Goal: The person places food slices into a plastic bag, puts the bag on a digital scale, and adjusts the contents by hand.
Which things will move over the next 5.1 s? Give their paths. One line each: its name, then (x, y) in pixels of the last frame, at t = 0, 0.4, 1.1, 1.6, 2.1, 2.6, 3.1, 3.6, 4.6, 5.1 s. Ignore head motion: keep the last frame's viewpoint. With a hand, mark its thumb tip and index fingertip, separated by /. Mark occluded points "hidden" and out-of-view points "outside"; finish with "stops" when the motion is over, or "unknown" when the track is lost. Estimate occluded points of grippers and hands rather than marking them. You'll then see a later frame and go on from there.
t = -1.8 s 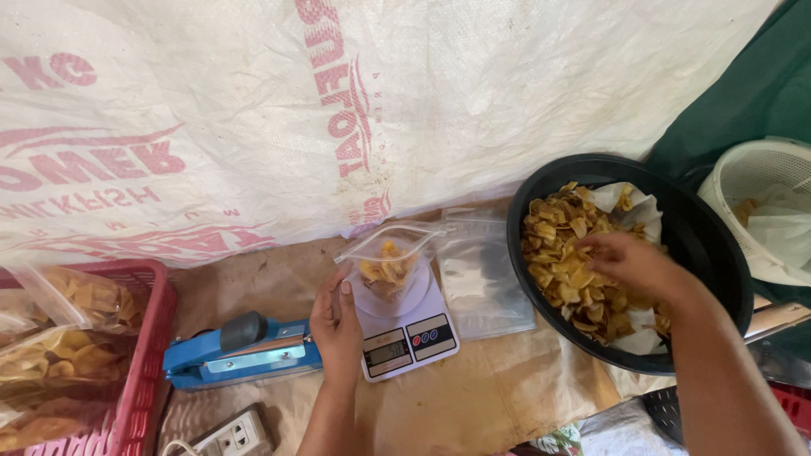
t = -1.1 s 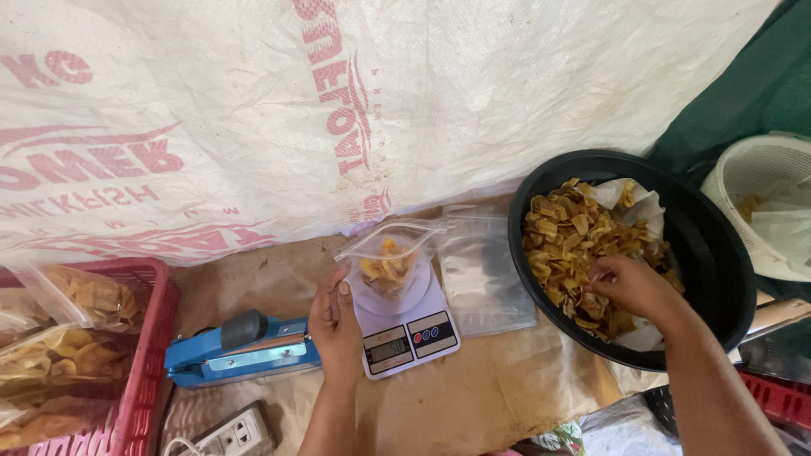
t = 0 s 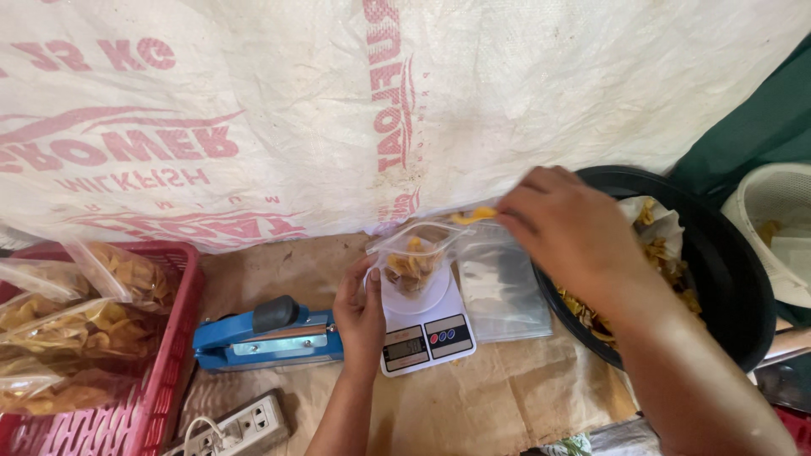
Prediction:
round yellow fried chip: hidden hidden hidden hidden hidden hidden hidden hidden (455, 214) (420, 242)
right hand: (502, 220)/(507, 212) (480, 220)/(490, 215) (609, 272)/(613, 265) (612, 257)/(622, 246) (589, 253)/(608, 241) (637, 262)/(626, 246) (644, 285)/(639, 275) (641, 281)/(637, 272) (461, 216)/(457, 203) (421, 222)/(405, 206)

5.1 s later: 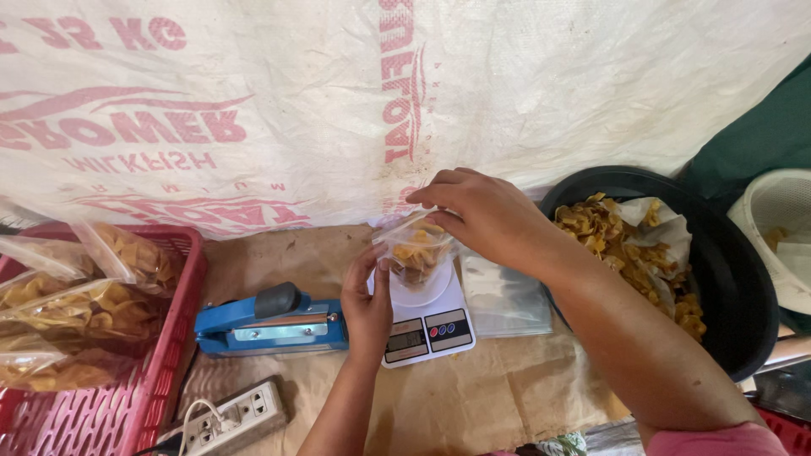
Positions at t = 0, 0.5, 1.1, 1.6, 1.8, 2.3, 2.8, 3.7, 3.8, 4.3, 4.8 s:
long yellow fried chip: hidden hidden (621, 261) (572, 214) (471, 197) hidden hidden hidden hidden hidden hidden
right hand: (428, 215)/(412, 199) (586, 306)/(573, 283) (639, 271)/(633, 262) (586, 227)/(582, 216) (492, 201)/(486, 189) (593, 249)/(590, 237) (611, 266)/(606, 259) (609, 268)/(623, 247) (603, 294)/(633, 262) (603, 274)/(614, 248) (614, 272)/(611, 255)

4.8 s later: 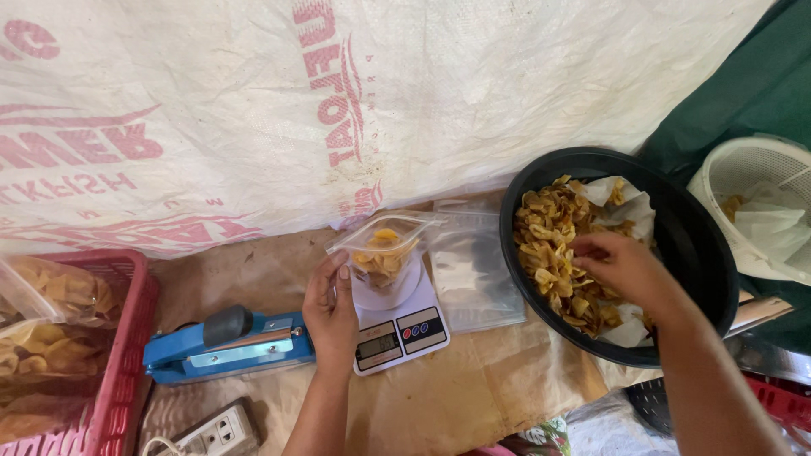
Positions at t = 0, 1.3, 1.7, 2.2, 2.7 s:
small golden fried chip: hidden (524, 195) (381, 241) stops
right hand: (574, 262)/(571, 245) (532, 206)/(534, 192) (402, 229)/(409, 213) (573, 245)/(577, 238) (556, 222)/(559, 214)

